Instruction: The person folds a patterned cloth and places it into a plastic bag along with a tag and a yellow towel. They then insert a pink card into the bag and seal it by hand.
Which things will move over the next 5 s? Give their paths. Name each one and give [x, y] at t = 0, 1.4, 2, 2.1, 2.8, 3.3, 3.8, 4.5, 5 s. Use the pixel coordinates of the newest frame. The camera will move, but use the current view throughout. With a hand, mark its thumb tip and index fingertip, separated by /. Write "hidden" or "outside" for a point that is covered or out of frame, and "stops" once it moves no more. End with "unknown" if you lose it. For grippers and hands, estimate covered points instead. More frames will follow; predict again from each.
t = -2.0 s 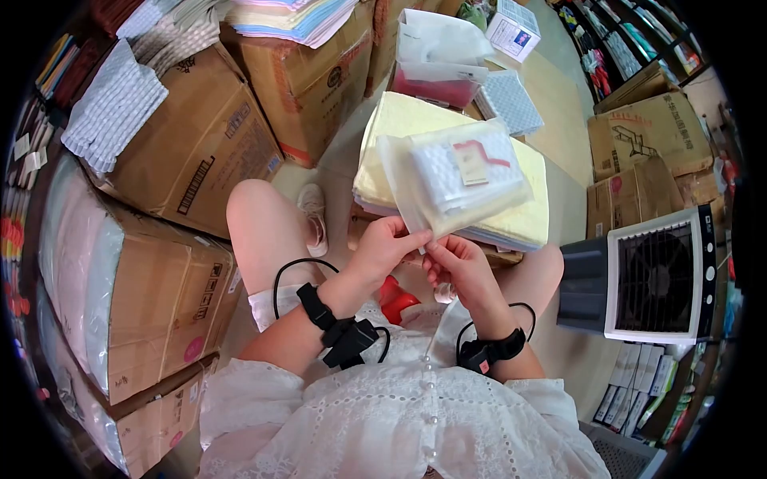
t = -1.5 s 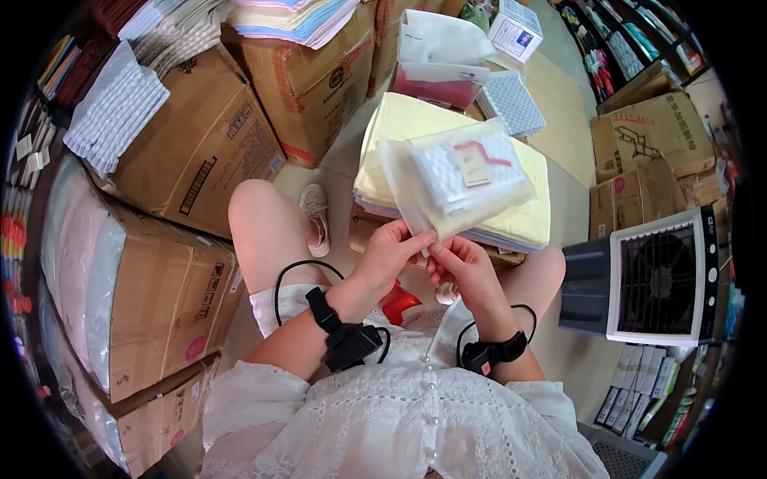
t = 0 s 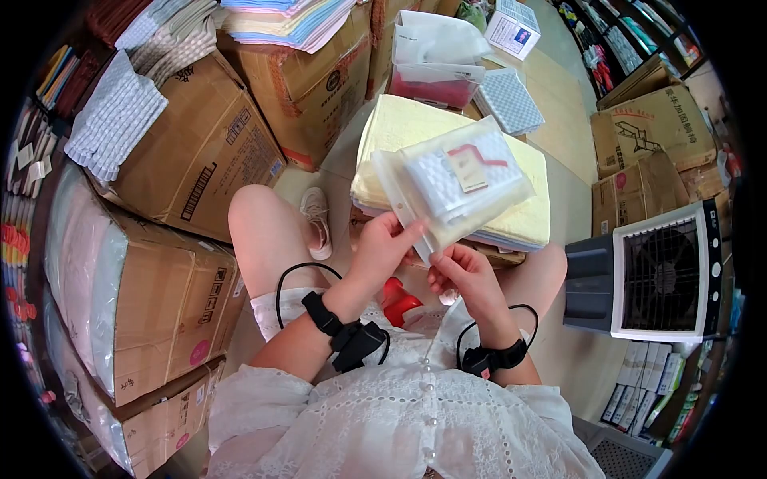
translucent plastic bag packed with patterned cloth and yellow towel: [455, 182] [457, 182] [457, 182] [457, 181] [455, 183] [450, 179] [464, 171] [471, 174] [466, 178]
left hand: [418, 216]/[420, 225] [409, 202]/[409, 216] [428, 224]/[429, 233] [423, 218]/[425, 228] [391, 180]/[387, 194] [369, 171]/[371, 184] [430, 229]/[431, 244] [443, 244]/[445, 256] [430, 244]/[429, 258]
right hand: [436, 252]/[435, 262] [435, 252]/[434, 264] [438, 250]/[436, 263] [439, 250]/[439, 263] [450, 255]/[450, 265] [460, 249]/[460, 261] [469, 231]/[461, 245] [487, 225]/[483, 244] [519, 223]/[515, 238]

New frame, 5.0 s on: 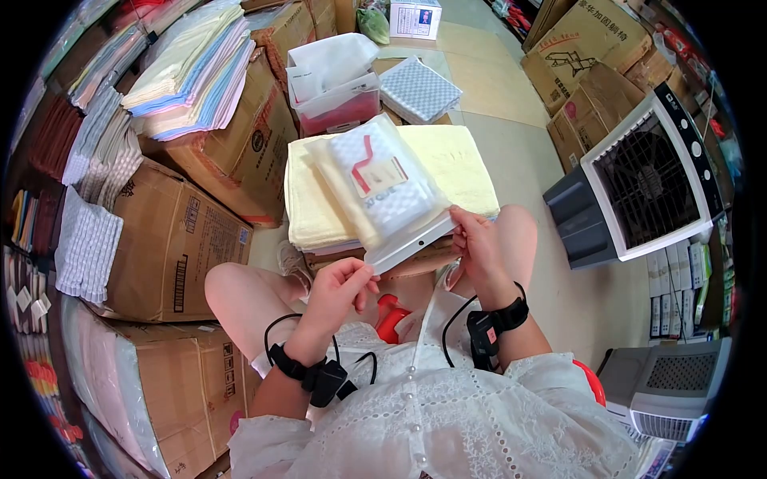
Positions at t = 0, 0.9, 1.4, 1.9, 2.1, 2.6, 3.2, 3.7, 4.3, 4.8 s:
translucent plastic bag packed with patterned cloth and yellow towel: [381, 189] [377, 190] [378, 190] [365, 197] [363, 195] [368, 197] [368, 195] [388, 170] [365, 181] [365, 181]
left hand: [368, 264]/[375, 276] [375, 265]/[382, 278] [379, 258]/[389, 270] [335, 227]/[325, 215] [385, 211]/[370, 170] [378, 161]/[370, 132] [323, 202]/[349, 162] [343, 130]/[362, 131] [338, 153]/[323, 120] [374, 160]/[370, 126]
right hand: [455, 206]/[457, 222] [419, 231]/[419, 240] [430, 218]/[428, 233] [415, 201]/[415, 175] [372, 226]/[375, 179] [373, 245]/[385, 188] [420, 246]/[416, 189] [439, 140]/[426, 130] [405, 164]/[414, 137] [376, 200]/[391, 161]

